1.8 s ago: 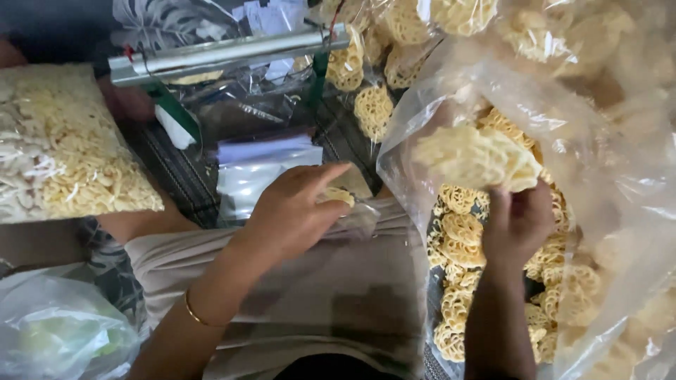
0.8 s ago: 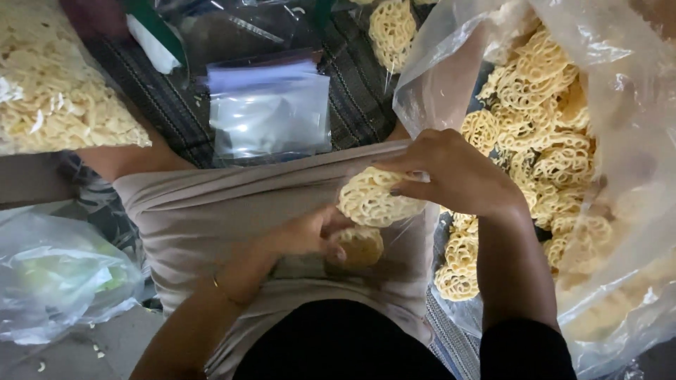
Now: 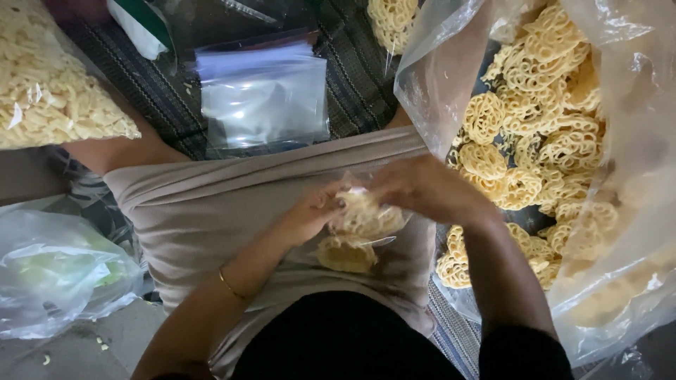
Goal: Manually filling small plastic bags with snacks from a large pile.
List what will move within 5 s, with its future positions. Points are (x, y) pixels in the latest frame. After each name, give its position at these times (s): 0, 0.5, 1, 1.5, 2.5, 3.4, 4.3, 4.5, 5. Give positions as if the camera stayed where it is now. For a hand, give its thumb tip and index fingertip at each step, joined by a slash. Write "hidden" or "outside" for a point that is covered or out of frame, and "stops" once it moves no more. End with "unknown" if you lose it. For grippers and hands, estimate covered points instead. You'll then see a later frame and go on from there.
small clear plastic bag: (354, 230) (344, 211) (333, 173) (310, 160) (210, 64) (204, 78) (299, 186) (317, 186) (327, 214)
large pale lattice cracker: (367, 214) (347, 206) (333, 172) (309, 154) (201, 36) (198, 62) (297, 177) (316, 180) (326, 206)
left hand: (350, 209)/(352, 182) (328, 172)/(336, 173) (292, 175)/(289, 166) (241, 148)/(261, 134) outside (14, 27)/(19, 14) (257, 280)/(165, 130) (298, 235)/(260, 167) (312, 272)/(298, 186)
right hand: (381, 196)/(361, 193) (379, 186)/(377, 175) (381, 170)/(375, 179) (356, 122)/(340, 119) outside outside (305, 253)/(345, 136) (308, 255)/(356, 156) (404, 200)/(374, 194)

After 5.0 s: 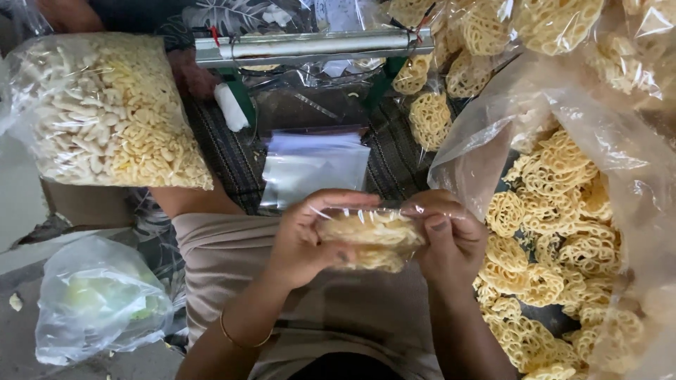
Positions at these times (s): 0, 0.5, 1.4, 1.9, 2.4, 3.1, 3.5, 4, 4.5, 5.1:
small clear plastic bag: (370, 236) (407, 317) (386, 230) (363, 221) (363, 187) hidden hidden hidden hidden hidden
large pale lattice cracker: (370, 230) (407, 312) (388, 229) (364, 215) (359, 177) hidden hidden hidden hidden hidden
small clear plastic bag: hidden hidden hidden hidden hidden (327, 164) (337, 173) (399, 232) (424, 262) (426, 287)
left hand: (369, 252)/(367, 194) (384, 362)/(404, 338) (374, 240)/(368, 200) (321, 163)/(316, 141) (349, 203)/(352, 187) (315, 170)/(318, 159) (332, 192)/(332, 179) (389, 226)/(393, 227) (404, 217)/(416, 218) (420, 285)/(441, 275)
right hand: (439, 216)/(415, 215) (419, 289)/(424, 229) (420, 235)/(420, 233) (439, 125)/(434, 126) (362, 198)/(363, 164) outside (374, 208)/(418, 141) (416, 242)/(434, 204) (395, 333)/(392, 322) (450, 297)/(447, 292)

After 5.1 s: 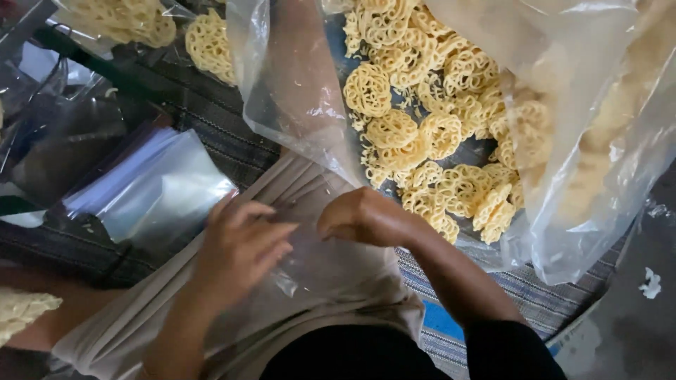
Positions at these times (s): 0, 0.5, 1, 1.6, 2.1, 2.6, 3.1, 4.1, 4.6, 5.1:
small clear plastic bag: (296, 248) (307, 247) (319, 262) (259, 191) (311, 237) (290, 256) (277, 229) (90, 221) outside outside
small round lattice cracker: (392, 129) (405, 108) (321, 232) (270, 197) (315, 243) (305, 265) (299, 243) (157, 235) (69, 230) (41, 219)
round yellow lattice cracker: (402, 154) (402, 154) (402, 154) (403, 144) (303, 167) (295, 254) (278, 226) (98, 214) outside outside
left hand: (291, 249)/(297, 229) (303, 228)/(308, 221) (312, 253)/(320, 249) (235, 247)/(240, 233) (293, 235)/(301, 226) (287, 232)/(291, 224) (239, 204)/(238, 188) (13, 269)/(11, 262) outside outside
right hand: (327, 235)/(320, 234) (391, 127)/(411, 94) (317, 236)/(295, 217) (409, 153)/(399, 134) (337, 163)/(325, 118) (297, 227)/(285, 226) (303, 184)/(297, 181) (159, 172)/(156, 176) outside outside

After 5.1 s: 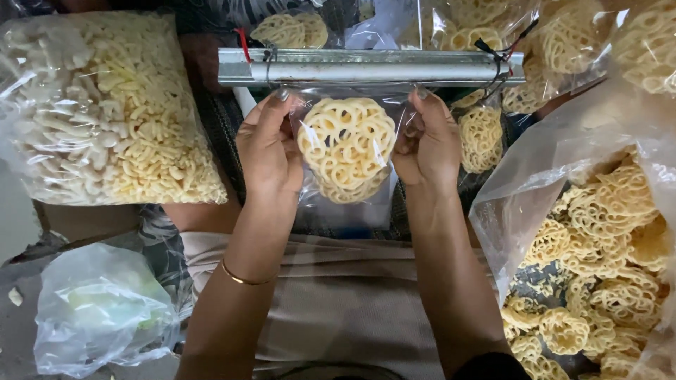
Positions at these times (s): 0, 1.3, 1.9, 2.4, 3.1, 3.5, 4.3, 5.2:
small clear plastic bag: (346, 148) (409, 308) (453, 321) hidden hidden hidden hidden hidden
small round lattice cracker: (349, 179) hidden (461, 363) hidden hidden hidden hidden hidden
round yellow lattice cracker: (346, 137) (410, 305) (451, 306) hidden hidden hidden hidden hidden
small clear plastic bag: hidden hidden hidden (355, 196) outside (479, 328) (509, 371) outside
pale yellow lattice cracker: hidden hidden hidden hidden hidden hidden outside (661, 318)
left hand: (282, 97)/(284, 98) (373, 357)/(371, 363) (432, 320)/(425, 247) (363, 213)/(358, 219) outside (468, 311)/(464, 294) (490, 365)/(493, 360) (520, 360)/(527, 362)
right hand: (421, 94)/(418, 107) (465, 274)/(446, 271) (473, 330)/(498, 272) (587, 296)/(616, 248) (495, 325)/(476, 258) (509, 336)/(534, 297) (542, 345)/(551, 335) outside

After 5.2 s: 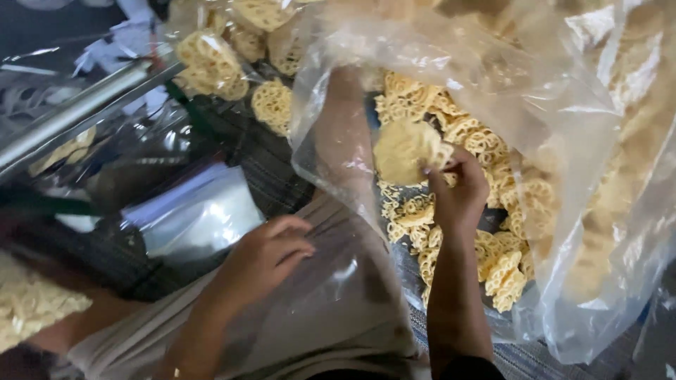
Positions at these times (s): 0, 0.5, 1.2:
small clear plastic bag: (327, 277) (304, 292) (197, 223)
pale yellow lattice cracker: (410, 151) (295, 280) (189, 212)
left hand: (302, 255)/(312, 253) (269, 300)/(284, 298) (210, 256)/(192, 246)
right hand: (426, 163)/(446, 153) (319, 288)/(301, 269) (406, 159)/(416, 147)

